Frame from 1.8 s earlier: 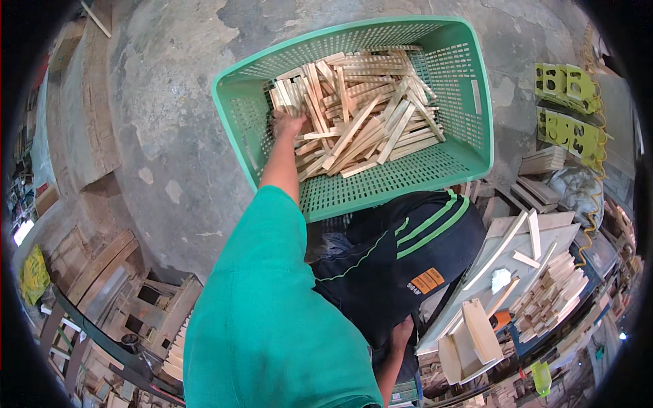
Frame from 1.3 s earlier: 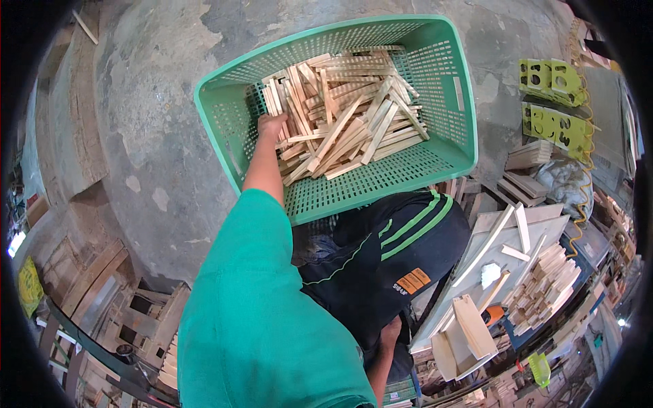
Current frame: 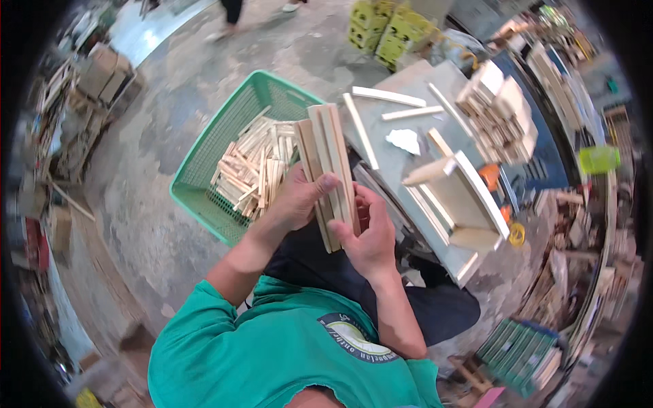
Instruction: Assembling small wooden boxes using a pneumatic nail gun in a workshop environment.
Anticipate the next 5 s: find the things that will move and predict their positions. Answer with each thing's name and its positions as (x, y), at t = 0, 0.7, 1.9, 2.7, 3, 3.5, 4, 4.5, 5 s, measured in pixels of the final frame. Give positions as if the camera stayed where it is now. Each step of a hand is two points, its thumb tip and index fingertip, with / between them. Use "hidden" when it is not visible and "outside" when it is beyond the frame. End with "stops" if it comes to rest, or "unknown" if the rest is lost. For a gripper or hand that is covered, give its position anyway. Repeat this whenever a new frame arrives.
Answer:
pale flat wooden slat: (341, 173) (403, 234) (386, 195) (383, 235) (390, 257) (402, 268) (472, 240) (463, 247) (475, 230)
tan wooden slat: (324, 173) (361, 121) (387, 130) stops
tan wooden slat: (315, 187) (347, 130) (366, 187) (363, 224) (372, 245) (385, 255) (453, 226) (443, 235) (452, 223)
left hand: (329, 173)/(338, 164) (381, 114)/(363, 112) (376, 169)/(382, 165) (393, 193)/(398, 169) (407, 222)/(413, 200) (428, 237)/(435, 212) (482, 176)/(479, 147) (488, 215)/(491, 184) (487, 201)/(494, 169)
right hand: (336, 217)/(355, 191) (398, 267)/(396, 255) (375, 233)/(388, 220) (377, 265)/(386, 249) (513, 279)/(505, 274) (593, 267)/(581, 272) (475, 284)/(478, 273) (438, 285)/(445, 280) (442, 275)/(454, 273)

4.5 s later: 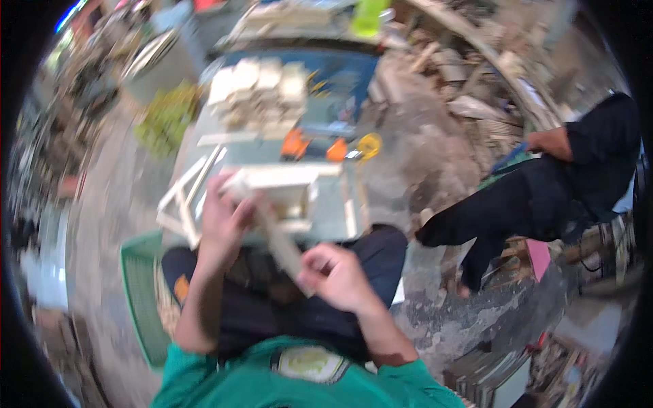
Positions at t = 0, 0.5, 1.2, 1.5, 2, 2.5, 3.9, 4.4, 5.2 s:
pale flat wooden slat: (273, 235) (257, 218) (250, 245) (251, 244) (241, 244) (261, 175) (268, 177) (268, 176) (297, 138)
tan wooden slat: (269, 238) (230, 235) (169, 241) (184, 233) (186, 225) stops
whitish wooden slat: (182, 182) (182, 182) (182, 182) (182, 182) (190, 178) (192, 179) (270, 168) (272, 166) (188, 196)
left hand: (252, 198)/(237, 174) (224, 199)/(219, 169) (179, 196)/(176, 195) (195, 186)/(194, 187) (187, 185)/(184, 183) (192, 185)/(185, 183) (216, 177)/(212, 190) (218, 175)/(213, 188) (153, 244)/(156, 245)
right hand: (299, 275)/(304, 265) (290, 268)/(294, 256) (267, 276)/(265, 262) (267, 274)/(266, 262) (257, 280)/(257, 265) (308, 190)/(304, 178) (326, 166)/(333, 160) (325, 164)/(336, 153) (332, 151)/(331, 141)

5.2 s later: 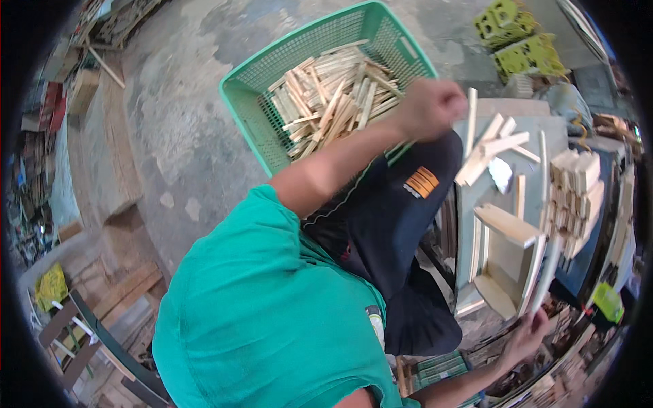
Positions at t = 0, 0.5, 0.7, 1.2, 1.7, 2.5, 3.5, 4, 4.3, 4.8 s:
pale flat wooden slat: (546, 275) (493, 261) (448, 226) (456, 219) (461, 189) (494, 257) (423, 302) (424, 315) stops
light wooden slat: hidden hidden hidden (369, 104) (355, 77) (491, 249) (424, 297) (425, 312) stops
left hand: (458, 105)/(453, 105) (303, 106)/(290, 110) (314, 101)/(296, 103) (367, 120)/(364, 115) (356, 97)/(352, 99) (465, 284)/(476, 269) (451, 297)/(473, 282) (438, 318)/(468, 301) stops
right hand: (531, 314)/(537, 308) (492, 300)/(482, 296) (448, 262)/(445, 263) (451, 253)/(438, 238) (438, 209)/(451, 190) (447, 290)/(464, 288) unknown

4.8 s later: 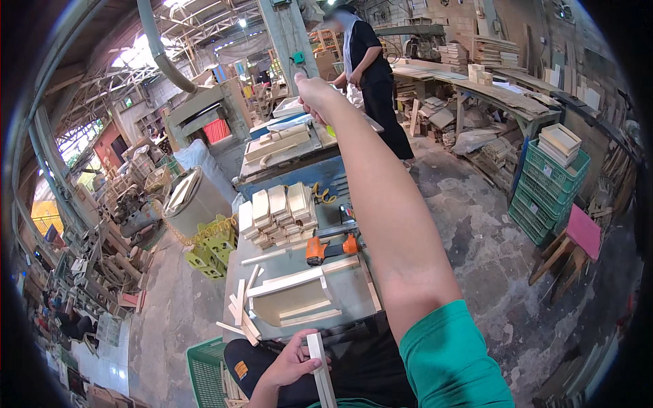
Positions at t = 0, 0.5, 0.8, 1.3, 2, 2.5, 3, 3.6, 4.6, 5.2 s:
pale flat wooden slat: (323, 371) (271, 349) (275, 340) (280, 340) (237, 339) (236, 353) (234, 345) (227, 348) (215, 347) (229, 362)
light wooden slat: (316, 372) (267, 354) (272, 347) (286, 346) (271, 346) (277, 361) (272, 358) (263, 364) (246, 361) hidden
left hand: (320, 361)/(317, 333) (256, 335)/(235, 311) (260, 331)/(237, 311) (267, 324)/(253, 307) (247, 316)/(242, 308) (258, 340)/(250, 330) (253, 338)/(249, 328) (243, 343)/(247, 338) (231, 351)/(232, 343) (250, 353)/(250, 350)
right hand: (297, 72)/(300, 99) (260, 291)/(265, 286) (292, 359)/(295, 348) (303, 361)/(303, 349) (320, 377)/(293, 360) (308, 383)/(303, 371) (294, 371)/(295, 364) (275, 359)/(274, 358) (272, 378)/(268, 367) (284, 386)/(284, 378)

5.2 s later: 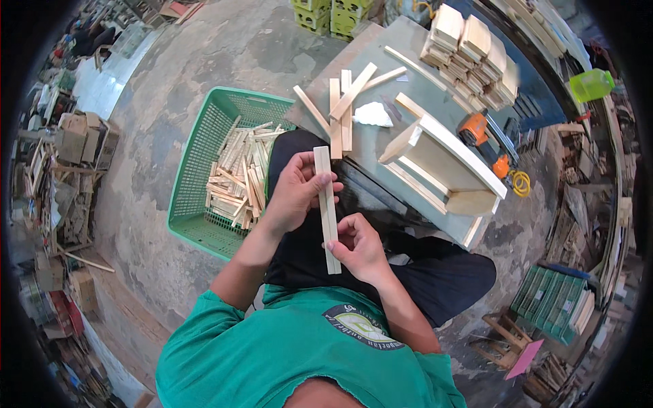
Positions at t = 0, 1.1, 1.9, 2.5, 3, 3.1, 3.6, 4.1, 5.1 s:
pale flat wooden slat: (328, 210) (227, 217) (218, 222) stops
left hand: (327, 174)/(324, 162) (235, 222)/(230, 225) (273, 186)/(261, 184) (240, 199)/(232, 210) (228, 202)/(229, 200) (221, 200)/(224, 198) (242, 202)/(244, 205) (235, 167)/(232, 162) (244, 168)/(240, 165)
right hand: (329, 241)/(338, 229) (322, 220)/(332, 223) (317, 217)/(331, 220) (318, 217)/(331, 219) (318, 216)/(331, 220) (317, 216)/(330, 220) (312, 218)/(324, 223) (317, 226)/(332, 229) (317, 219)/(337, 223)

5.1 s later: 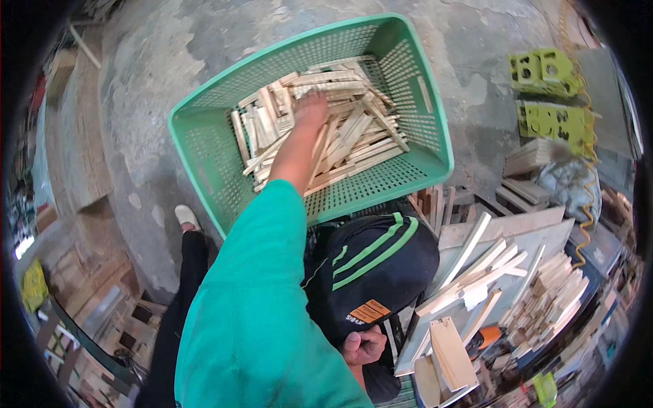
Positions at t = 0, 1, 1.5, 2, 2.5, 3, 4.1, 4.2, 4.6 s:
bunch of thin wooden sticks: hidden hidden hidden (262, 137) (270, 131) (272, 133) (251, 182) (252, 186) (270, 221)
left hand: (322, 106)/(320, 96) (265, 133)/(261, 133) (299, 163)/(286, 150) (270, 136)/(263, 129) (285, 167)/(282, 158) (276, 168)/(274, 160) (262, 193)/(263, 196) (263, 193)/(266, 197) (280, 223)/(283, 229)
right hand: (352, 333)/(359, 336) (360, 333)/(367, 336) (361, 326)/(370, 330) (357, 328)/(365, 330) (357, 327)/(365, 330) (358, 327)/(365, 331) (362, 323)/(365, 325) (351, 327)/(359, 321) (283, 226)/(311, 193)

